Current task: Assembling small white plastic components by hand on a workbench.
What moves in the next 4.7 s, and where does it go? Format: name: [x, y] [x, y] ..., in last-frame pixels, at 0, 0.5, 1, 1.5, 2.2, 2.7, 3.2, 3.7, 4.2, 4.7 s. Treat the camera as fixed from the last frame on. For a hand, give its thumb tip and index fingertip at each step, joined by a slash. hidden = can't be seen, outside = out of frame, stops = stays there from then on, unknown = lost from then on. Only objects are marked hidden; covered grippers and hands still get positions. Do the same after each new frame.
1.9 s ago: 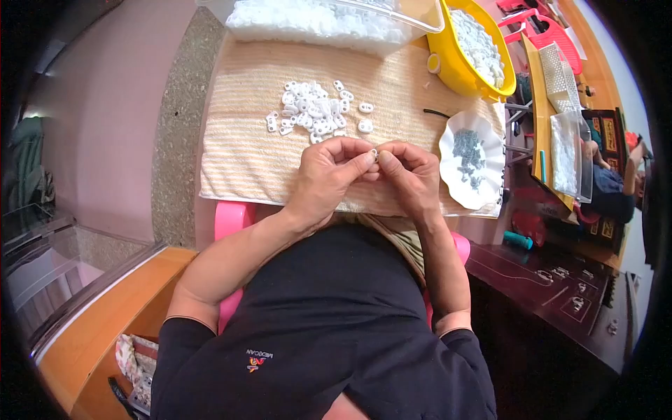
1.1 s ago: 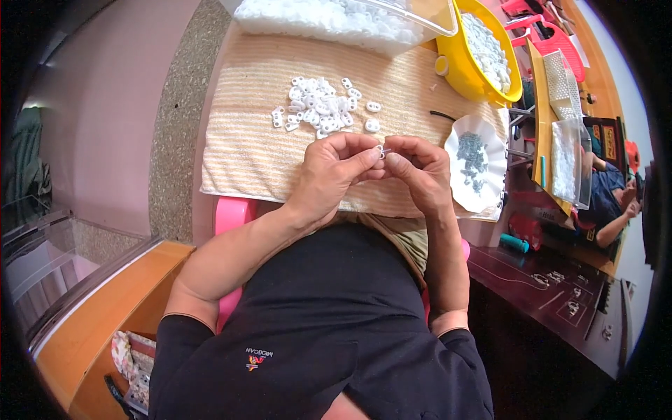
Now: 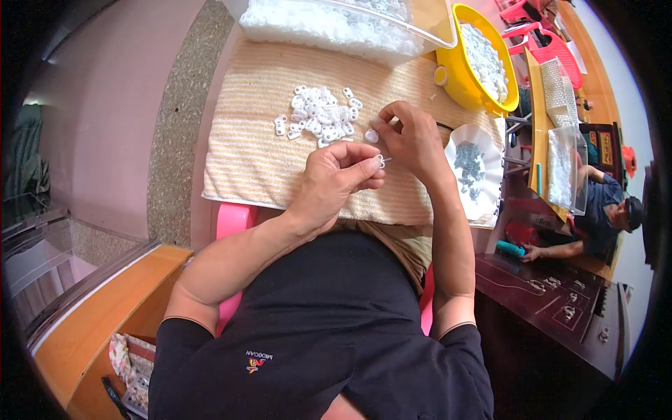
right hand: [381, 125]/[385, 119] [392, 134]/[394, 127] [408, 144]/[403, 135] [394, 144]/[393, 134] [396, 165]/[394, 146] [396, 169]/[392, 149] [395, 172]/[390, 152] [394, 173]/[390, 153] stops

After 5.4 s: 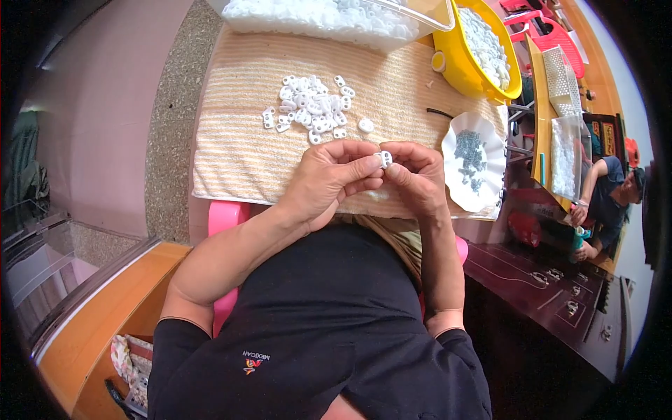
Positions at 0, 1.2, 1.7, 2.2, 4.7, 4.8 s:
small white plastic two-hole insert: [381, 160] [384, 168] [382, 174] [383, 171] hidden hidden
white oval cord-lock housing: [386, 159] [387, 169] [385, 174] [386, 172] hidden hidden
left hand: [373, 157]/[377, 152] [376, 165]/[375, 164] [377, 170]/[372, 173] [376, 168]/[373, 169] [382, 160]/[383, 168] [380, 159]/[382, 167]
right hand: [389, 167]/[382, 146] [385, 182]/[381, 157] [381, 187]/[379, 165] [379, 181]/[381, 170] [346, 88]/[349, 79] [348, 90]/[350, 83]

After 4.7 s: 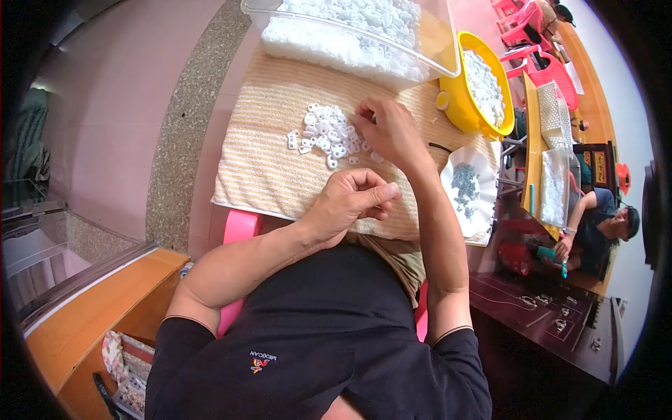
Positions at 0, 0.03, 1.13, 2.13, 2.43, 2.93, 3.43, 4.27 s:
small white plastic two-hole insert: hidden hidden [386, 178] [387, 190] stops
left hand: [391, 185]/[391, 193] [390, 185]/[390, 192] [378, 179]/[378, 176] [385, 193]/[386, 184] stops
right hand: [361, 119]/[364, 112] [363, 121]/[365, 115] [392, 178]/[385, 172] [481, 210]/[484, 201] [466, 212]/[469, 201] [464, 210]/[465, 203] [464, 212]/[465, 206] [466, 214]/[465, 212]

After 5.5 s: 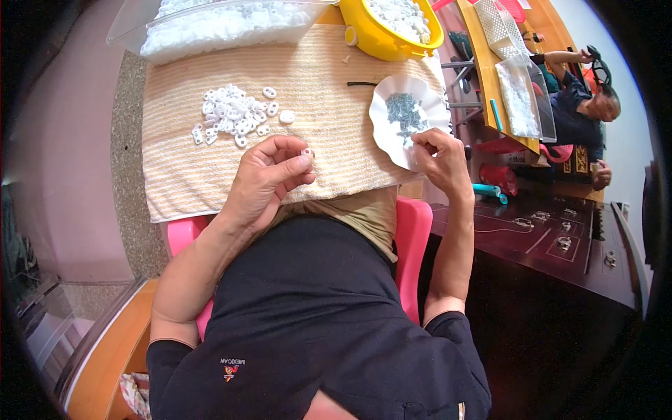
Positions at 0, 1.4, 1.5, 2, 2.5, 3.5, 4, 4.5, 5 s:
small white plastic two-hole insert: [308, 153] [327, 172] [327, 172] [323, 171] [322, 168] [324, 169] [323, 158] stops
left hand: [306, 158]/[304, 149] [321, 167]/[329, 172] [320, 167]/[327, 175] [322, 168]/[323, 170] [318, 165]/[317, 165] [316, 161]/[324, 166] [313, 161]/[317, 155] stops
right hand: [421, 148]/[418, 137] [334, 176]/[331, 169] [333, 176]/[332, 169] [331, 168]/[327, 166] [328, 167]/[325, 166] [327, 169]/[327, 157] [333, 155]/[328, 151] [331, 155]/[325, 153] [330, 158]/[326, 157]

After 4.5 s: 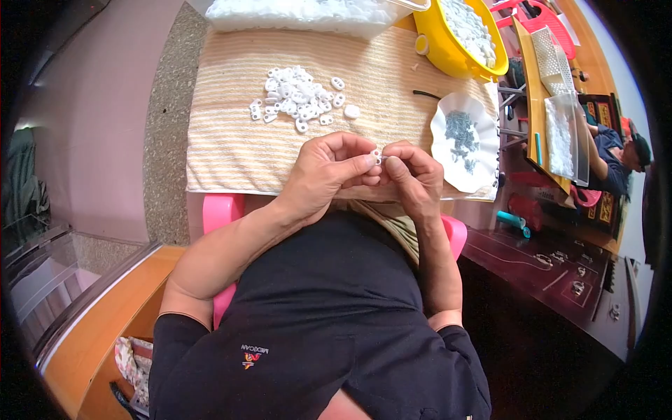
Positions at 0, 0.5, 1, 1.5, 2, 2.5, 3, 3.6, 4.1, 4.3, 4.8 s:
small white plastic two-hole insert: [377, 156] [378, 159] [377, 161] [375, 157] [373, 153] [365, 145] [363, 141] [358, 136] stops
white oval cord-lock housing: [352, 111] [352, 111] [352, 111] [352, 111] [352, 111] [352, 111] [352, 111] [358, 112] [374, 121] [379, 119] [380, 113]
tiny metal spring: [383, 157] [383, 160] hidden hidden hidden hidden [372, 138] [367, 132] stops
left hand: [369, 158]/[372, 149] [371, 159]/[375, 153] [372, 160]/[374, 155] [370, 158]/[371, 151] [369, 154]/[370, 147] [363, 147]/[364, 140] [357, 141]/[359, 133] [352, 136]/[352, 129] stops
right hand: [389, 159]/[383, 155] [388, 161]/[383, 159] [386, 163]/[387, 160] [385, 158]/[383, 156] [384, 152]/[381, 155] [376, 144]/[371, 147] [385, 117]/[378, 117] [367, 121]/[361, 108] [375, 128]/[376, 119] [376, 128]/[381, 118] [377, 116]/[379, 108]

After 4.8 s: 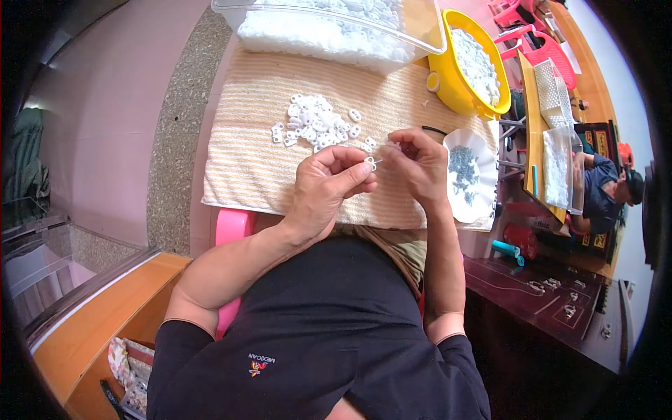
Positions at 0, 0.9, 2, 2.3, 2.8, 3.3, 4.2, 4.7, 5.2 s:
white oval cord-lock housing: [392, 146] [393, 155] [379, 165] [379, 171] [385, 167] [390, 166] [388, 168] [382, 171] [383, 172]
left hand: [364, 164]/[364, 158] [365, 164]/[364, 159] [367, 166]/[368, 161] [368, 166]/[369, 162] [368, 167]/[368, 162] [369, 169]/[370, 164] [371, 171]/[369, 164] stops
right hand: [388, 149]/[390, 141] [394, 163]/[392, 146] [383, 171]/[377, 154] [380, 178]/[374, 160] [384, 179]/[381, 158] [388, 177]/[386, 156] [387, 178]/[386, 158] [383, 181]/[380, 161] [382, 183]/[379, 163]

